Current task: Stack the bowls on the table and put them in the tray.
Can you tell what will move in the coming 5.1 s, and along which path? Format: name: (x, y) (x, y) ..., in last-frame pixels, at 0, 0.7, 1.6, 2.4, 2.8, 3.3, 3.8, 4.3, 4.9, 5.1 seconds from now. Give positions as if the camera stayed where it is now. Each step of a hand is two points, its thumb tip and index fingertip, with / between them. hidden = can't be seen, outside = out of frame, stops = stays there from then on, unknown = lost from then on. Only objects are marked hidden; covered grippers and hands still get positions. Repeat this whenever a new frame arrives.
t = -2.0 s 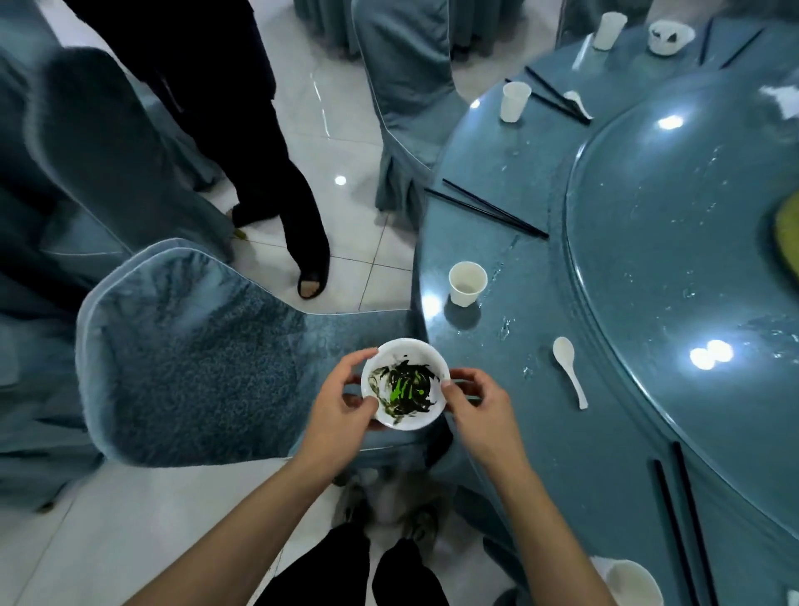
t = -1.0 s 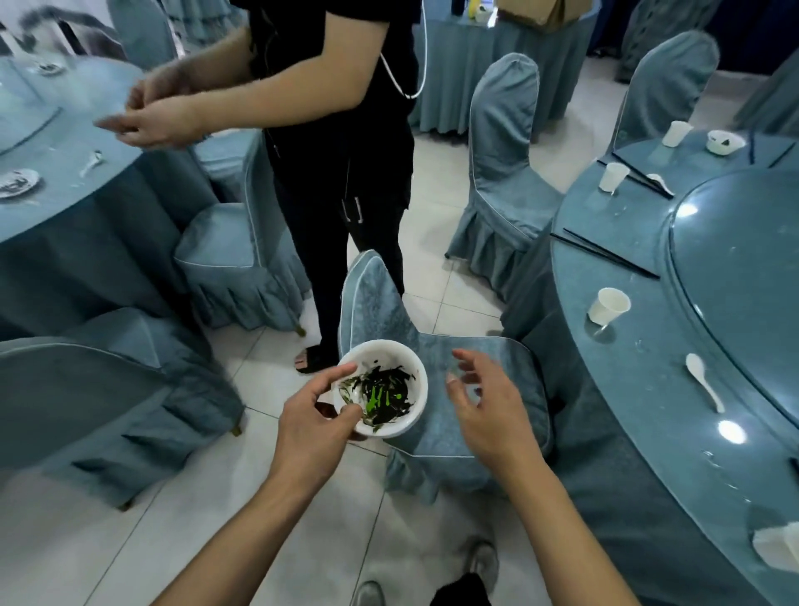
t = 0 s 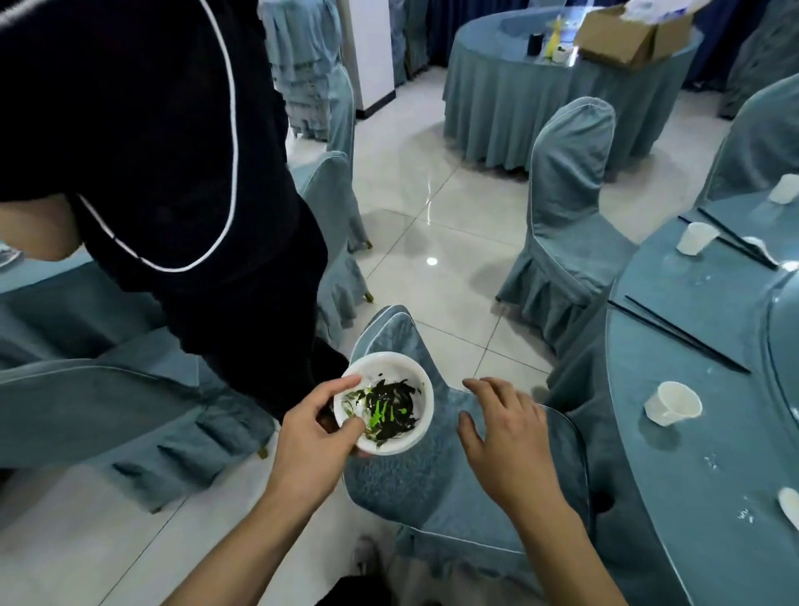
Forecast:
white bowl with dark and bright green shreds: (383, 402) (332, 312) (440, 217) (502, 146) (519, 109) (573, 70) (612, 45) (682, 50) (768, 91) (798, 109)
left hand: (358, 423)/(366, 381) (312, 326)/(316, 294) (420, 220)/(435, 199) (486, 147)/(502, 134) (504, 112)/(518, 99) (559, 72)/(572, 61) (599, 48)/(615, 37) (672, 52)/(691, 42) (760, 92)/(783, 82) (791, 110)/outside
right hand: (464, 413)/(470, 381) (410, 341)/(417, 321) (474, 267)/(487, 258) (524, 187)/(538, 184) (543, 138)/(556, 134) (590, 99)/(602, 98) (613, 82)/(625, 82) (670, 88)/(681, 92) (743, 119)/(750, 128) (772, 128)/(779, 136)

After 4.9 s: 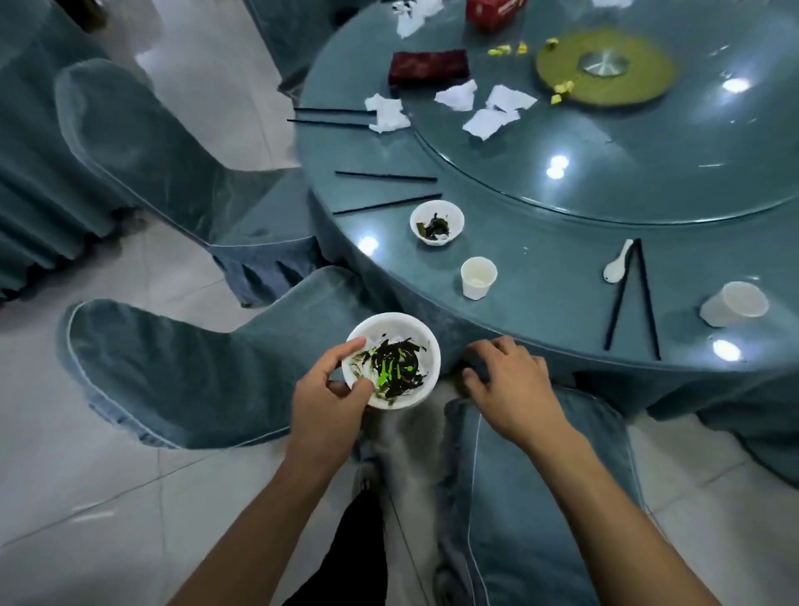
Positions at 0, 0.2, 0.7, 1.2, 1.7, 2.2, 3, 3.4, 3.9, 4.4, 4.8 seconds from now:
white bowl with dark and bright green shreds: (392, 360) (378, 302) (381, 242) (384, 234) (383, 233) (365, 233) (10, 280) outside outside outside outside
white bowl with olive-green and black leftovers: (437, 222) (437, 222) (437, 222) (439, 227) (386, 232) (368, 237) (34, 281) outside outside outside outside
left hand: (365, 383)/(370, 342) (357, 321)/(361, 285) (365, 258)/(367, 237) (367, 254)/(371, 231) (365, 241)/(356, 228) (353, 251)/(346, 217) outside outside outside outside outside
right hand: (468, 370)/(469, 352) (456, 320)/(459, 305) (462, 227)/(468, 224) (467, 223)/(465, 225) (408, 211)/(407, 212) (415, 222)/(416, 213) (152, 256)/(156, 238) (17, 273)/(22, 258) outside outside (37, 37)/(41, 22)

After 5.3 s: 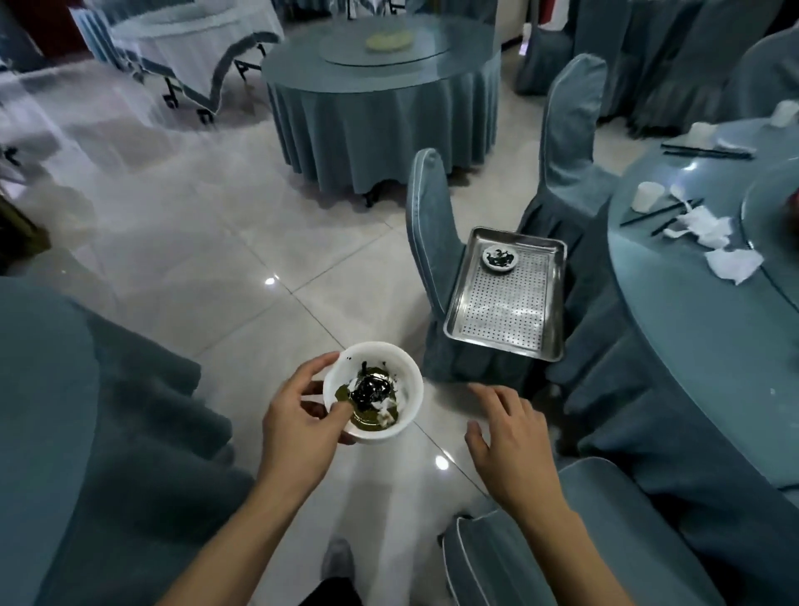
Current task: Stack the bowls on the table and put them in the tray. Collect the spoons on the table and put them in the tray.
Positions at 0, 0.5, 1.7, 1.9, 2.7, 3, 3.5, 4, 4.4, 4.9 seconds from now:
white bowl with dark and bright green shreds: (373, 394) (422, 282) (512, 260) (504, 254) stops
white bowl with olive-green and black leftovers: (373, 390) (423, 278) (513, 258) (505, 251) stops
left hand: (349, 405)/(345, 357) (403, 273)/(415, 239) (503, 258)/(506, 239) (497, 252)/(497, 237) (497, 249)/(490, 239) (510, 238)/(515, 229) (570, 201)/(576, 194) (625, 208)/(634, 203) (675, 225)/(685, 220) (661, 233)/(665, 237)
right hand: (472, 429)/(475, 390) (471, 312)/(485, 289) (544, 265)/(546, 259) (538, 266)/(540, 259) (535, 260)/(536, 252) (544, 241)/(549, 230) (586, 214)/(595, 204) (642, 237)/(654, 234) (683, 253)/(691, 249) (696, 255)/(704, 245)

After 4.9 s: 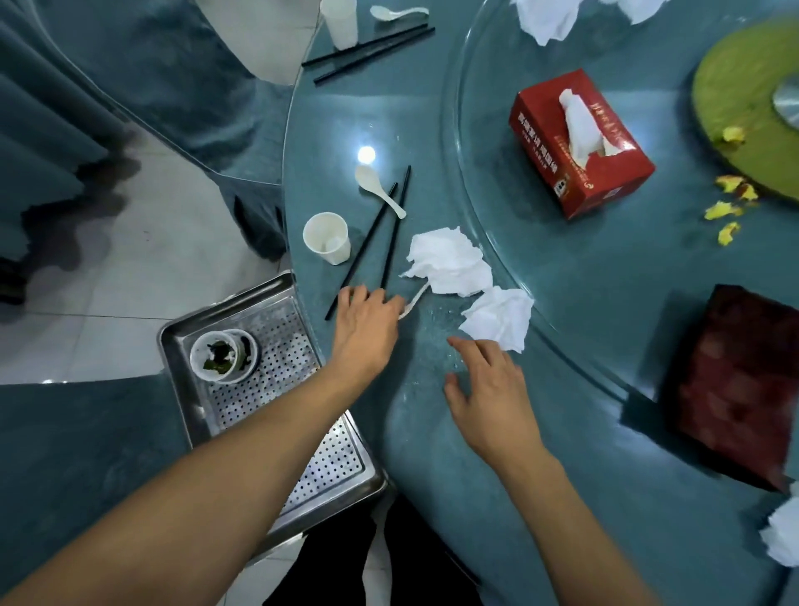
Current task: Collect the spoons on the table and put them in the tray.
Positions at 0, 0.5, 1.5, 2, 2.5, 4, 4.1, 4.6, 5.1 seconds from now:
white soup spoon: (411, 304) (365, 338) (290, 297) (260, 318) (353, 388) outside outside outside outside
white soup spoon: (377, 189) (377, 189) (371, 184) (368, 189) (352, 372) outside outside outside outside
left hand: (386, 316)/(396, 309) (343, 344)/(350, 333) (254, 270)/(280, 273) (201, 289)/(252, 292) (291, 338)/(346, 346) outside outside outside outside
right hand: (452, 378)/(453, 344) (389, 351)/(389, 365) (381, 200)/(391, 202) (372, 217)/(378, 222) (364, 420)/(358, 430) outside outside outside outside

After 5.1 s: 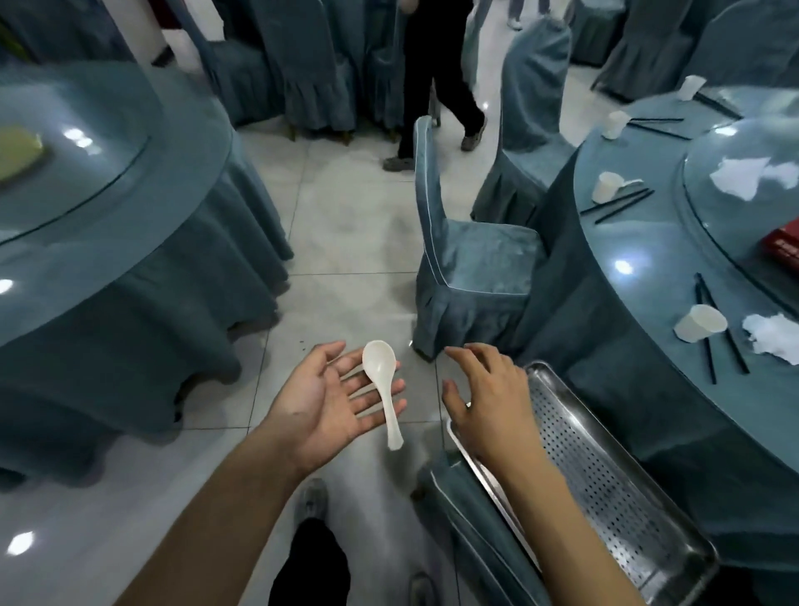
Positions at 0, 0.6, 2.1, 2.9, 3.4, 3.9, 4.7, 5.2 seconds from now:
white soup spoon: (385, 389) (320, 200) (464, 40) (569, 62) (593, 78) (602, 82) (613, 62) (579, 25)
white soup spoon: (383, 385) (321, 198) (465, 39) (571, 62) (595, 78) (603, 82) (614, 61) (580, 25)
white soup spoon: (630, 182) (630, 182) (630, 182) (630, 182) (624, 183) (623, 187) (637, 74) (582, 29)
left hand: (346, 348)/(381, 356) (304, 165)/(328, 182) (471, 20)/(475, 37) (588, 45)/(584, 65) (613, 69)/(607, 84) (620, 73)/(612, 91) (626, 45)/(623, 64) (586, 6)/(588, 26)
right hand: (449, 384)/(452, 353) (364, 212)/(375, 196) (477, 65)/(490, 62) (576, 101)/(584, 107) (622, 151)/(630, 164) (612, 160)/(616, 169) (626, 62)/(632, 57) (580, 16)/(583, 17)

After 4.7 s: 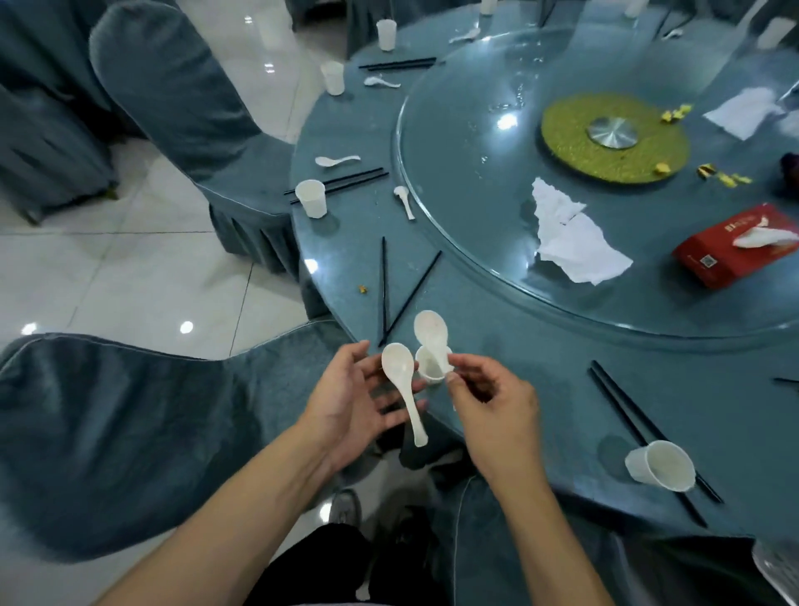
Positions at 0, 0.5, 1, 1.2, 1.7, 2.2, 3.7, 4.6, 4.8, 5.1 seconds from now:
white soup spoon: (404, 389) (202, 428) outside outside outside outside (160, 82) (288, 108) (293, 121) (302, 124)
white soup spoon: (403, 385) (201, 426) outside outside outside outside (161, 81) (289, 108) (294, 120) (303, 123)
white soup spoon: (434, 339) (199, 419) outside outside outside outside (180, 97) (297, 121) (300, 131) (308, 134)
left hand: (371, 347)/(405, 362) (139, 400)/(201, 393) outside outside outside outside (164, 59)/(181, 70) (298, 90)/(308, 103) (304, 103)/(314, 116) (312, 104)/(322, 119)
right hand: (451, 377)/(446, 363) (195, 440)/(198, 429) outside outside outside outside (143, 83)/(140, 91) (366, 197)/(385, 196) (387, 213)/(401, 213) (396, 214)/(398, 216)

